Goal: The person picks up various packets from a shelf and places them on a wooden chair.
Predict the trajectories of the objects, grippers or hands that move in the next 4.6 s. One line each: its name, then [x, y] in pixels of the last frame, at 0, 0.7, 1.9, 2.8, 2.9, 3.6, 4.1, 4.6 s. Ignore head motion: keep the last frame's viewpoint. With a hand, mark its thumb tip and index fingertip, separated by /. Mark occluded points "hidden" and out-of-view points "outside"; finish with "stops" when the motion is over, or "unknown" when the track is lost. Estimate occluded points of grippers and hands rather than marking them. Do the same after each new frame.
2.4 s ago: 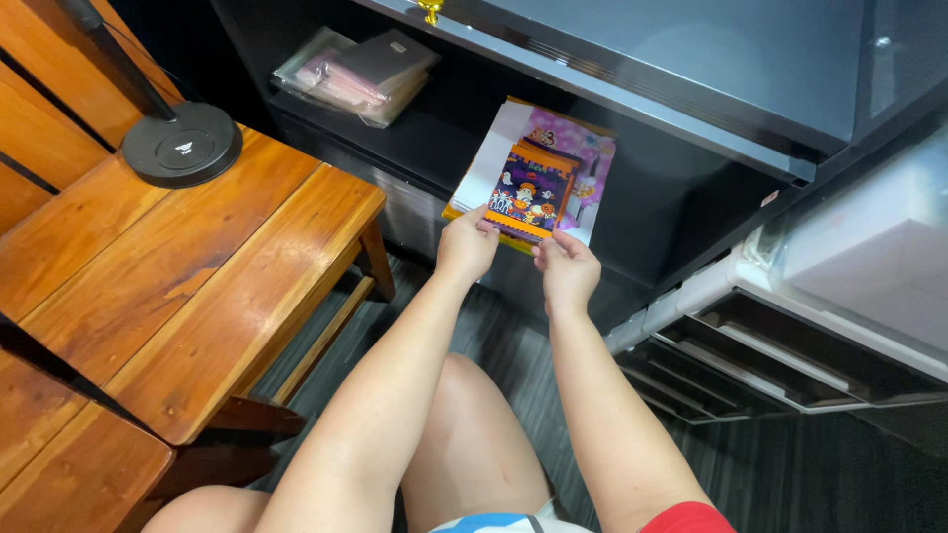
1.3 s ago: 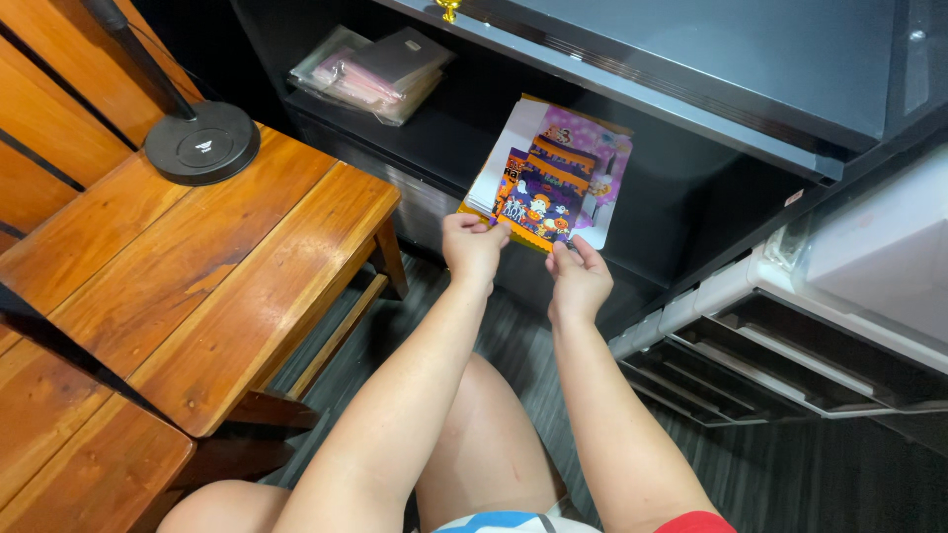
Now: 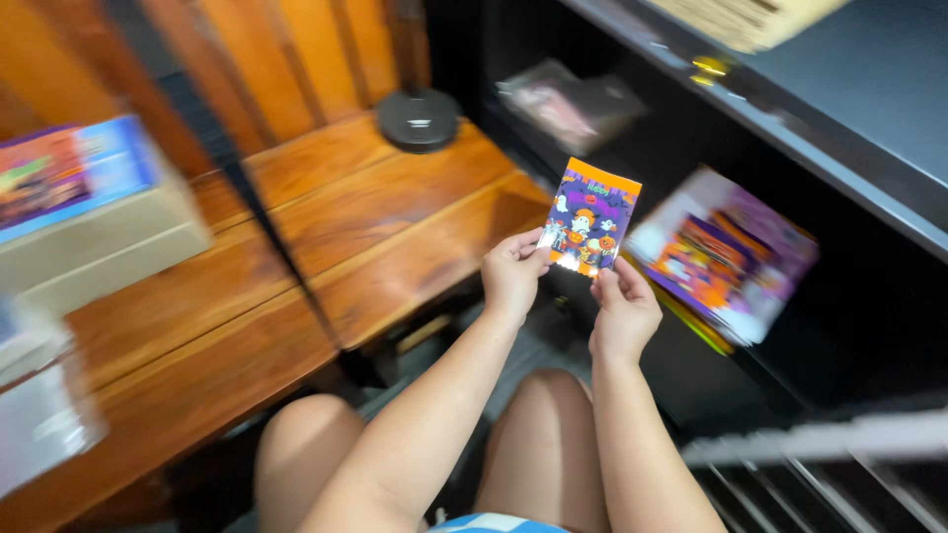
purple ghost packet with orange edges: [590, 219] [188, 167] [60, 167] [60, 170] [58, 170] [59, 183] stops
left hand: [548, 249]/[541, 229] [178, 220]/[156, 207] [83, 215]/[56, 202] [71, 220]/[60, 212] [74, 220]/[62, 213] [190, 213]/[184, 205] [505, 260]/[508, 253] [638, 284]/[635, 267]
right hand: [606, 270]/[619, 259] [255, 201]/[260, 184] [117, 198]/[120, 176] [132, 199]/[126, 185] [132, 199]/[127, 190] [340, 227]/[343, 224] [611, 304]/[613, 301] [709, 321]/[725, 318]

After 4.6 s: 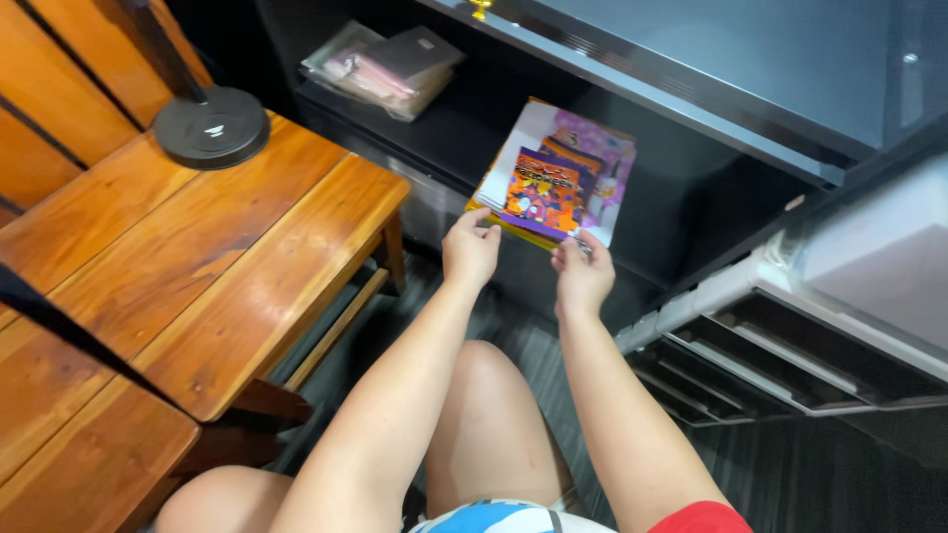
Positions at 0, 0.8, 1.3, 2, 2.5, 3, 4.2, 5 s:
orange Halloween packet with purple edges: [544, 194] [542, 205] [538, 210] [368, 212] [1, 279] outside outside outside
left hand: [497, 228]/[489, 213] [508, 231]/[498, 220] [503, 236]/[495, 224] [353, 256]/[341, 246] [48, 341]/[16, 337] outside outside outside
right hand: [568, 240]/[580, 233] [554, 243]/[566, 241] [552, 248]/[564, 243] [411, 250]/[425, 238] [136, 291]/[150, 268] outside outside outside

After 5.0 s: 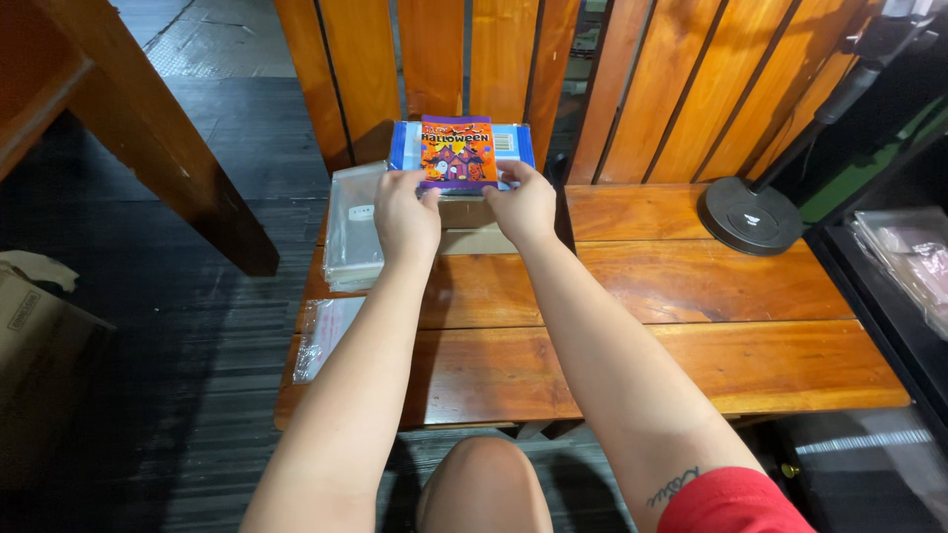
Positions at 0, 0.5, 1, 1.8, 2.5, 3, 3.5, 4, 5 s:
orange Halloween packet with purple edges: [458, 155] [483, 159] stops
purple ghost packet with orange edges: outside outside outside outside outside outside outside outside [506, 167]
left hand: [434, 190]/[425, 178] [620, 246]/[616, 244] [876, 427]/[873, 423] outside outside outside outside outside [482, 220]/[462, 188]
right hand: [486, 192]/[499, 167] [682, 284]/[691, 272] outside outside outside outside outside outside [546, 211]/[554, 196]

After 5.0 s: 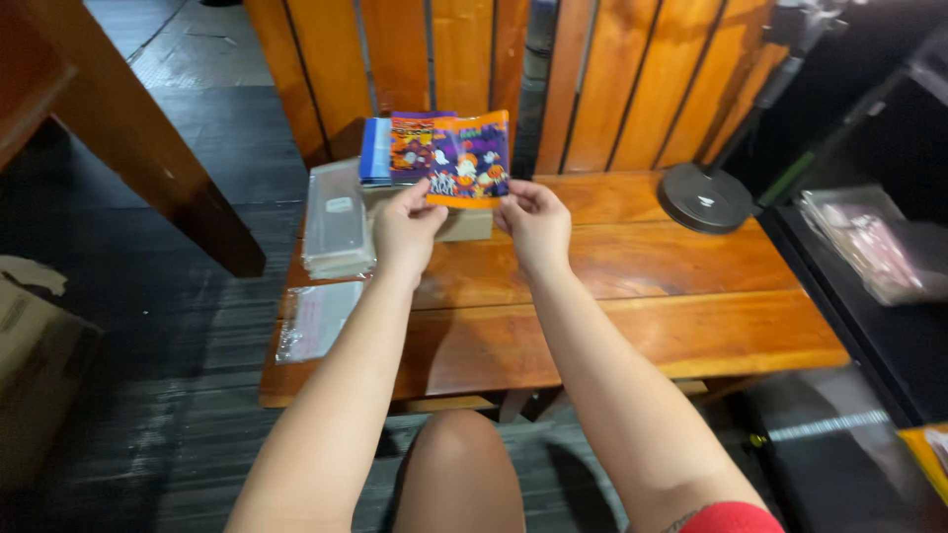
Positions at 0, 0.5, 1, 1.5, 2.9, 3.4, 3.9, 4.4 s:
purple ghost packet with orange edges: [468, 160] [429, 133] [426, 143] [428, 141] hidden hidden hidden hidden
left hand: [444, 209]/[424, 179] [412, 170]/[399, 152] [411, 179]/[401, 163] [409, 181]/[406, 170] [783, 412]/[788, 408] outside outside outside
right hand: [503, 198]/[511, 184] [462, 161]/[468, 151] [450, 179]/[465, 159] [454, 177]/[460, 162] outside outside outside outside

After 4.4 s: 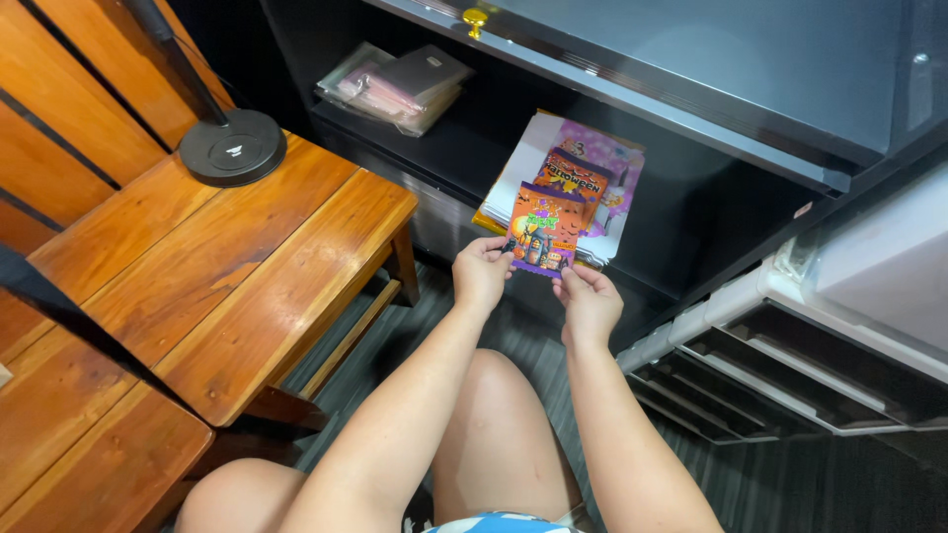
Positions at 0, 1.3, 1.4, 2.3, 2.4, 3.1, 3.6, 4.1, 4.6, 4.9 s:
orange haunted castle packet: [544, 231] [312, 211] [228, 215] outside outside outside outside outside outside outside
left hand: [510, 254]/[504, 240] [295, 260]/[280, 246] [222, 272]/[204, 260] outside outside outside outside outside [142, 274]/[124, 266] [383, 267]/[380, 261]
right hand: [565, 268]/[573, 267] [362, 241]/[370, 231] [290, 242]/[298, 229] outside outside outside outside outside [251, 266]/[252, 255] [454, 257]/[458, 249]

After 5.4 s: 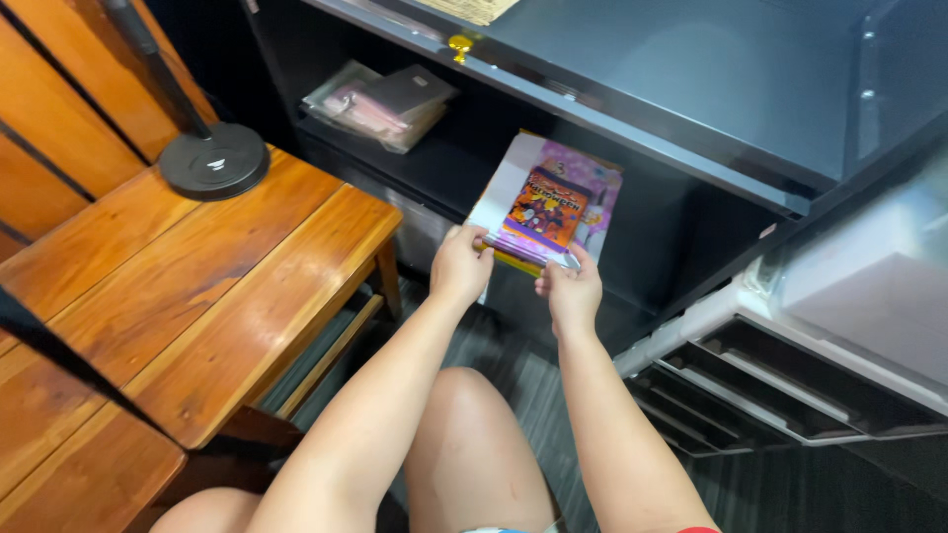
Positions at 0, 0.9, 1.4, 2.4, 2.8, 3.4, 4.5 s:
orange Halloween packet with purple edges: [547, 209] [536, 234] [533, 244] [525, 249] [525, 250] [484, 243] outside
left hand: [491, 253]/[487, 237] [508, 272]/[500, 247] [498, 259]/[490, 258] [491, 274]/[483, 263] [490, 275]/[482, 263] [452, 275]/[443, 263] outside
right hand: [551, 264]/[573, 249] [552, 272]/[559, 270] [547, 277]/[558, 280] [544, 291]/[552, 288] [543, 292]/[551, 289] [511, 285]/[519, 279] outside

